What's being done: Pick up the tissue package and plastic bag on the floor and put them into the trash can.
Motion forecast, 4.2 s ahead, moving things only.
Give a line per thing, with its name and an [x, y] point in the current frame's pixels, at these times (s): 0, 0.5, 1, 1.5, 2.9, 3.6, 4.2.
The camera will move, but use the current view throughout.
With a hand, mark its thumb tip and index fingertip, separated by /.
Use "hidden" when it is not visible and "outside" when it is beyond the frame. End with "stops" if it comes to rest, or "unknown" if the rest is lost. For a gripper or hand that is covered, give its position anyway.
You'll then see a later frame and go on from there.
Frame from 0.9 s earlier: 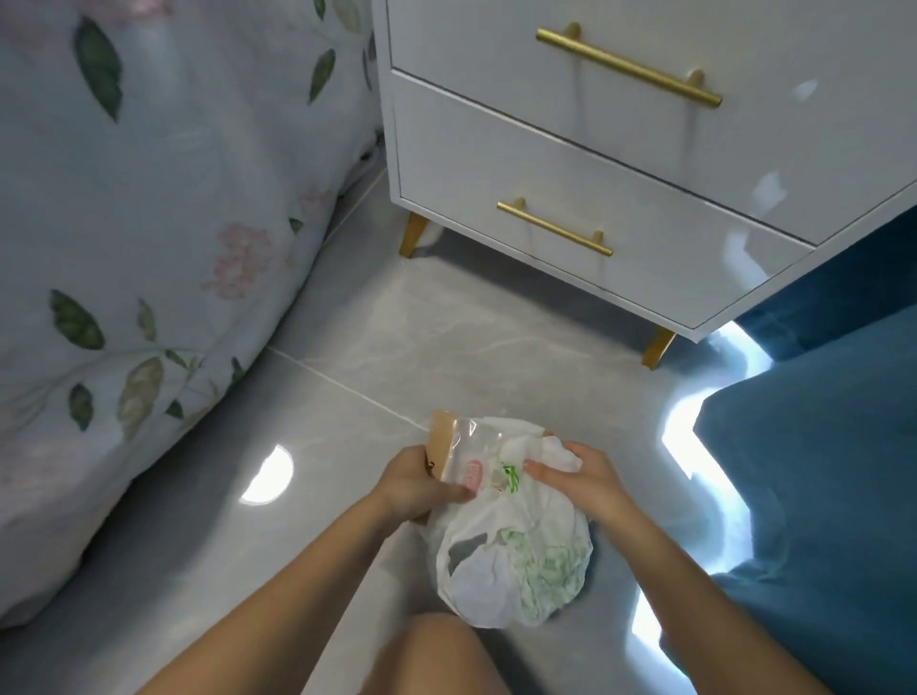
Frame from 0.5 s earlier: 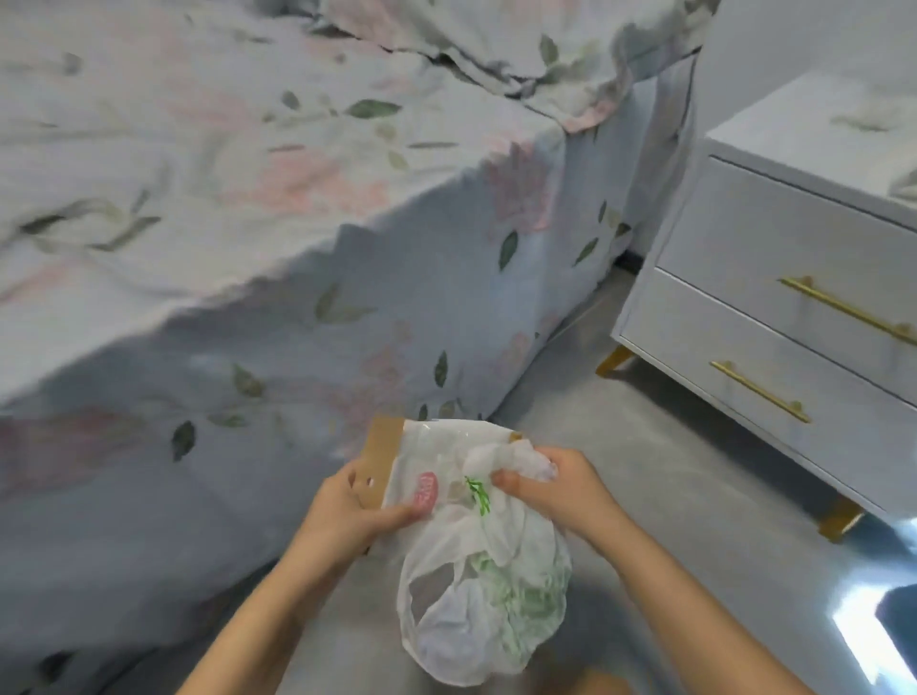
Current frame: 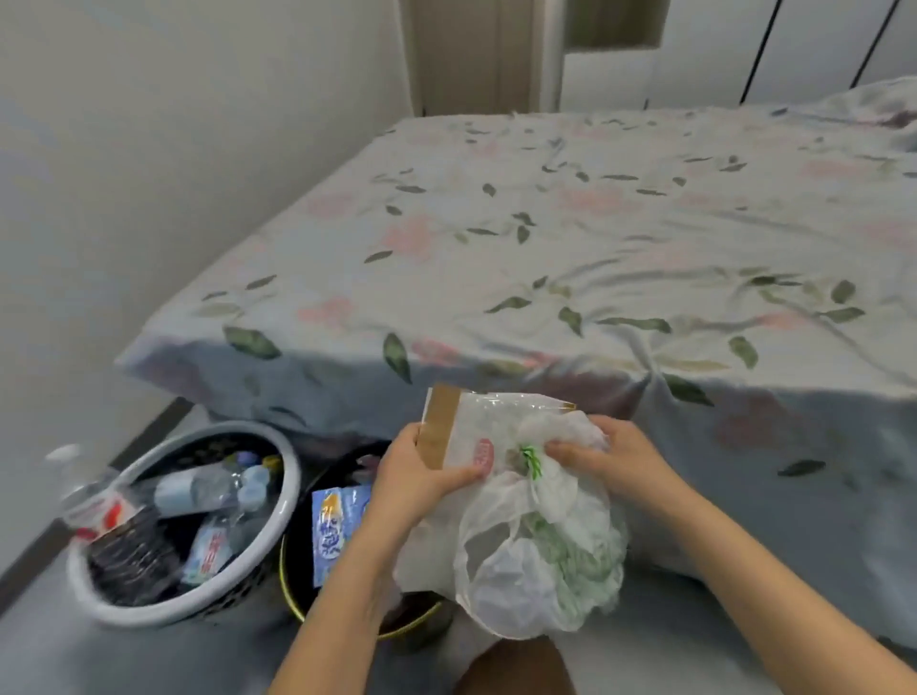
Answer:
white plastic bag and tissue package bundle: [513, 509] [390, 515] [416, 564] [424, 624] stops
left hand: [494, 466]/[451, 438] [359, 461]/[334, 464] [364, 533]/[352, 515] [516, 440]/[511, 434] unknown
right hand: [545, 451]/[550, 441] [381, 462]/[417, 435] [404, 530]/[422, 501] [597, 470]/[599, 485] unknown

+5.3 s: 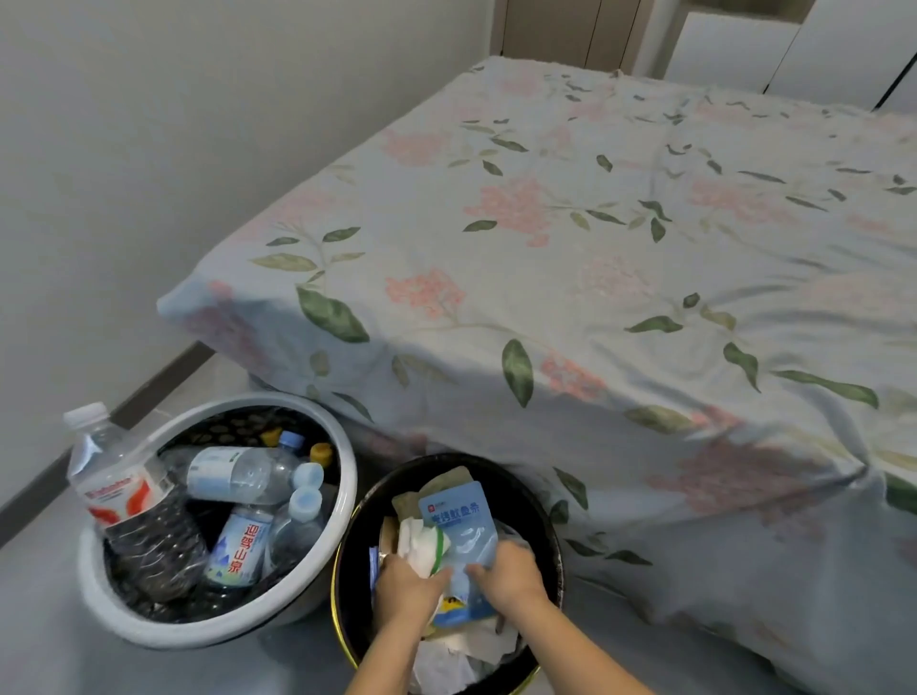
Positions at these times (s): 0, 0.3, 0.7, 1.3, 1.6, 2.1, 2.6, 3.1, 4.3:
blue and yellow snack wrapper bundle: [449, 549] [448, 556] [467, 566] hidden hidden hidden hidden hidden [460, 608]
small crumpled white tissue: hidden hidden hidden hidden hidden hidden hidden outside [417, 633]
left hand: [454, 569]/[416, 566] [457, 588]/[409, 577] [472, 565]/[406, 530] outside outside unknown
right hand: [468, 563]/[479, 554] [475, 578]/[485, 568] [485, 552]/[501, 530] outside outside unknown

